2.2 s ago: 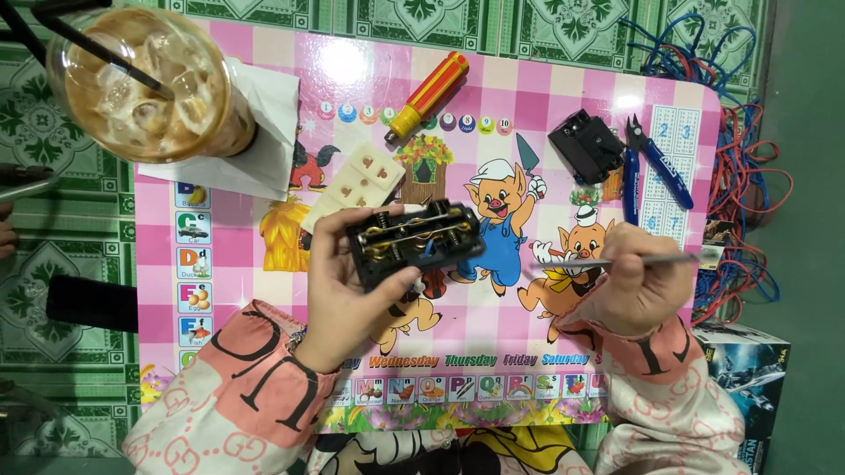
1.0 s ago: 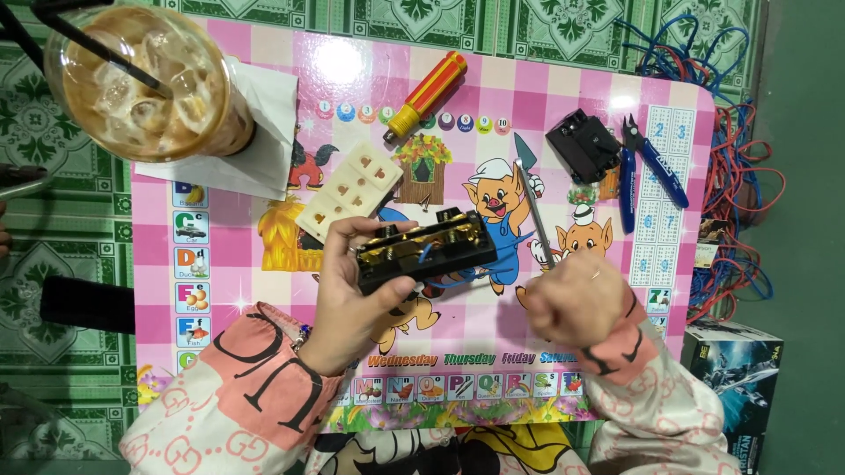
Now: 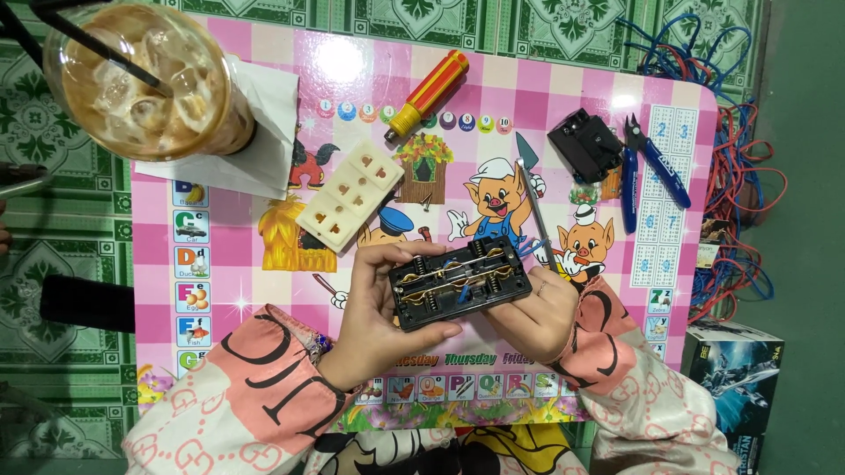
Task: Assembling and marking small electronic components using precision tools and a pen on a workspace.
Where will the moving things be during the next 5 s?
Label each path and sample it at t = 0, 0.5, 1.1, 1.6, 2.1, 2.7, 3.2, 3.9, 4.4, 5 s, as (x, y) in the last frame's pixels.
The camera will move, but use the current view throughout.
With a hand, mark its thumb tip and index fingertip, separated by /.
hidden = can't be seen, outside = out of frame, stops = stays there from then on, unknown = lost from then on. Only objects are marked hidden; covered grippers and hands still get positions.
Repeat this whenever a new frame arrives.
black socket base with brass contacts: (459, 282) (454, 275) (454, 277) (452, 281) (444, 273) (448, 288) (445, 277) (454, 280) (458, 270) (457, 267)
short blue wire: hidden (516, 285) (536, 267) (541, 266) (524, 273) hidden hidden (550, 272) (560, 285) (556, 272)
left hand: (457, 329)/(404, 259) (443, 308)/(399, 249) (449, 315)/(399, 255) (454, 325)/(396, 265) (452, 313)/(391, 260) (462, 322)/(405, 286) (451, 315)/(390, 267) (444, 308)/(401, 266) (457, 305)/(450, 258) (459, 300)/(468, 263)
right hand: (479, 293)/(481, 307) (481, 310)/(480, 303) (481, 298)/(480, 299) (494, 286)/(498, 299) (476, 300)/(482, 296) (466, 322)/(472, 321) (461, 299)/(463, 300) (478, 296)/(470, 307) (478, 284)/(467, 300) (485, 280)/(478, 297)

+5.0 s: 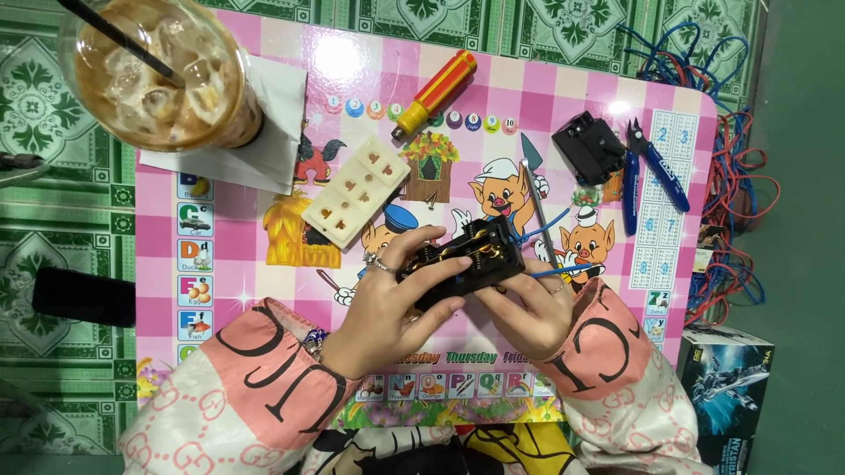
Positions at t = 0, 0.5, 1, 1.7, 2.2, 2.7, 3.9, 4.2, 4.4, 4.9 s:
short blue wire: (557, 272) (556, 271) (557, 270) (560, 272) (555, 268) (625, 269) (552, 318) (552, 319) (549, 314) (545, 314)
short blue wire: (544, 227) (544, 228) (545, 228) (536, 233) (531, 224) (530, 238) stops
left hand: (461, 297)/(471, 261) (461, 300)/(466, 265) (461, 302)/(466, 266) (457, 300)/(455, 254) (449, 294)/(445, 245) (455, 291)/(470, 266) (461, 310)/(467, 299) (460, 313)/(466, 305) stops
right hand: (487, 278)/(480, 296) (483, 276)/(477, 294) (485, 275)/(477, 291) (485, 275)/(482, 289) (498, 270)/(485, 285) (543, 267)/(544, 265) (484, 320)/(473, 320) (486, 316)/(473, 319) (479, 330)/(474, 323) (477, 342)/(474, 330)

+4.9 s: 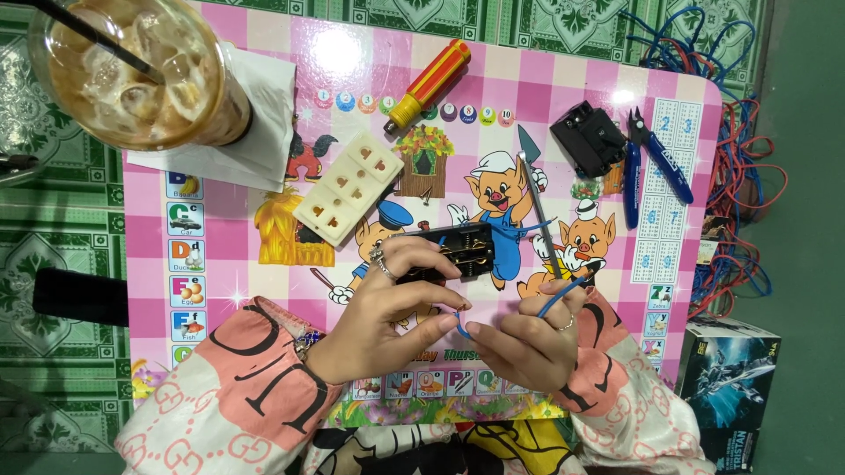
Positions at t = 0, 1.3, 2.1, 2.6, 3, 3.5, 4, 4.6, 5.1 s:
short blue wire: (543, 311) (539, 311) (538, 307) (541, 297) (468, 285) (390, 211) (339, 211) (295, 185) (269, 181)
left hand: (454, 316)/(464, 305) (448, 308)/(444, 307) (449, 306)/(457, 306) (448, 312)/(453, 312) (438, 299)/(442, 291) (432, 286)/(433, 282) (419, 259)/(412, 260) (387, 241)/(377, 247) (355, 235)/(342, 243)
right hand: (474, 340)/(471, 328) (467, 330)/(464, 322) (465, 339)/(465, 324) (474, 325)/(470, 312) (490, 310)/(491, 309) (549, 266)/(552, 247) (581, 221)/(561, 209) (556, 232)/(538, 240) (569, 229)/(555, 235)

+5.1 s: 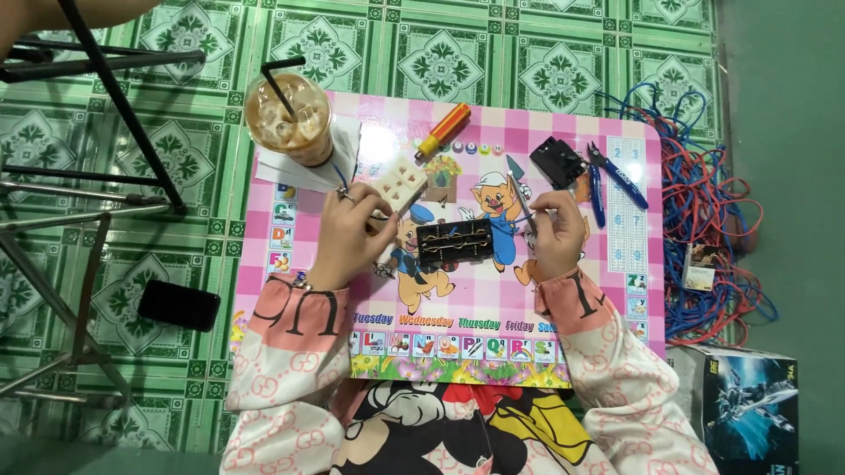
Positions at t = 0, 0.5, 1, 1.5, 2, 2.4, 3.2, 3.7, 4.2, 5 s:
black socket base with brass contacts: (454, 241) (454, 241) (454, 241) (459, 243) (461, 249) (463, 242) (461, 239) (441, 231) (443, 265) (451, 268)
silver screwdriver shaft: (527, 214) (527, 214) (527, 214) (527, 214) (527, 214) (535, 208) (584, 226) (588, 224) (588, 220) (538, 242)
short blue wire: (342, 182) (306, 212) (322, 238) stops
short blue wire: hidden hidden hidden hidden hidden (527, 256) (501, 205) hidden hidden hidden
left hand: (395, 214)/(386, 217) (361, 249)/(354, 247) (278, 218)/(289, 215) (465, 259)/(467, 227) (457, 273)/(451, 223) (452, 246)/(453, 231) (458, 257)/(444, 218) (433, 250)/(418, 207) (439, 277)/(443, 215) (456, 270)/(451, 215)
right hand: (541, 213)/(529, 213) (547, 208)/(537, 208) (550, 209)/(540, 207) (549, 207)/(541, 203) (535, 246)/(542, 235) (549, 227)/(555, 217) (577, 237)/(572, 233) (617, 229)/(590, 226) (628, 213)/(601, 214) (570, 228)/(551, 235)

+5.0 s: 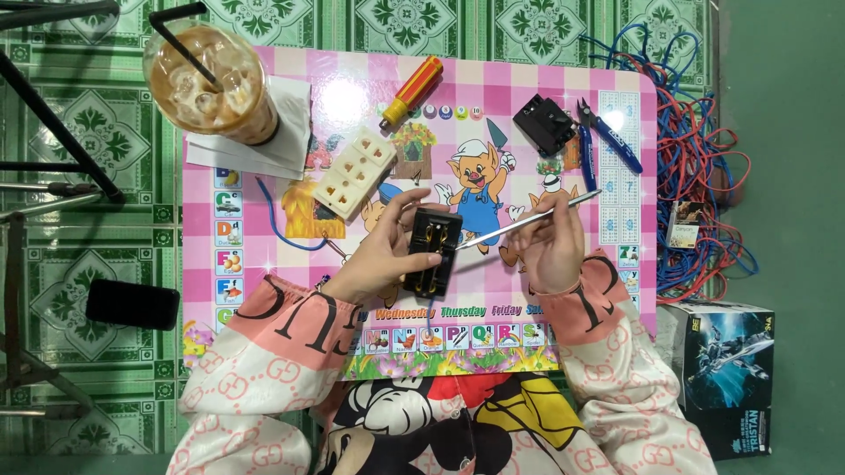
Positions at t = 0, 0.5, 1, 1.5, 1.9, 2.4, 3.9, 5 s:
black socket base with brass contacts: (432, 252) (435, 233) (434, 236) (433, 236) (436, 257) (439, 247) (437, 243) (434, 239)
silver screwdriver shaft: (529, 220) (527, 225) (528, 236) (523, 231) (547, 221) (526, 256) (523, 244) (522, 227)
short blue wire: hidden (438, 289) (432, 300) (432, 300) (439, 306) (438, 309) (445, 304) (450, 300)
left hand: (437, 259)/(428, 194) (432, 210)/(440, 178) (431, 211)/(441, 182) (428, 211)/(440, 183) (432, 220)/(456, 205) (428, 216)/(446, 192) (425, 216)/(438, 197) (421, 212)/(430, 191)
right hand: (564, 202)/(542, 210) (539, 216)/(540, 212) (535, 235)/(540, 235) (534, 224)/(540, 190) (554, 254)/(532, 216) (516, 254)/(497, 254) (494, 240)/(508, 237) (497, 227)/(501, 223)

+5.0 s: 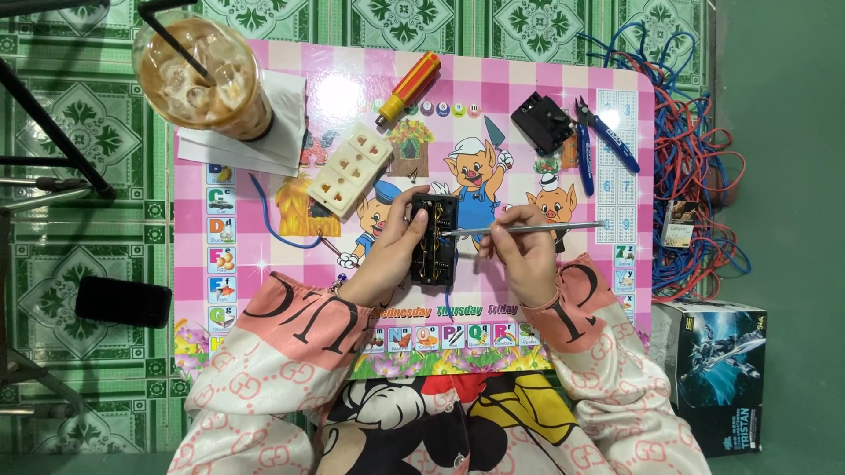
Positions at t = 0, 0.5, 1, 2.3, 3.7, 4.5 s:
silver screwdriver shaft: (524, 228) (526, 237) (526, 235) (529, 234) (535, 239) (532, 249)
right hand: (497, 227)/(501, 224) (498, 234)/(507, 227) (505, 225)/(509, 224) (499, 229)/(487, 231) (508, 235)/(513, 234) (500, 244)/(505, 243)

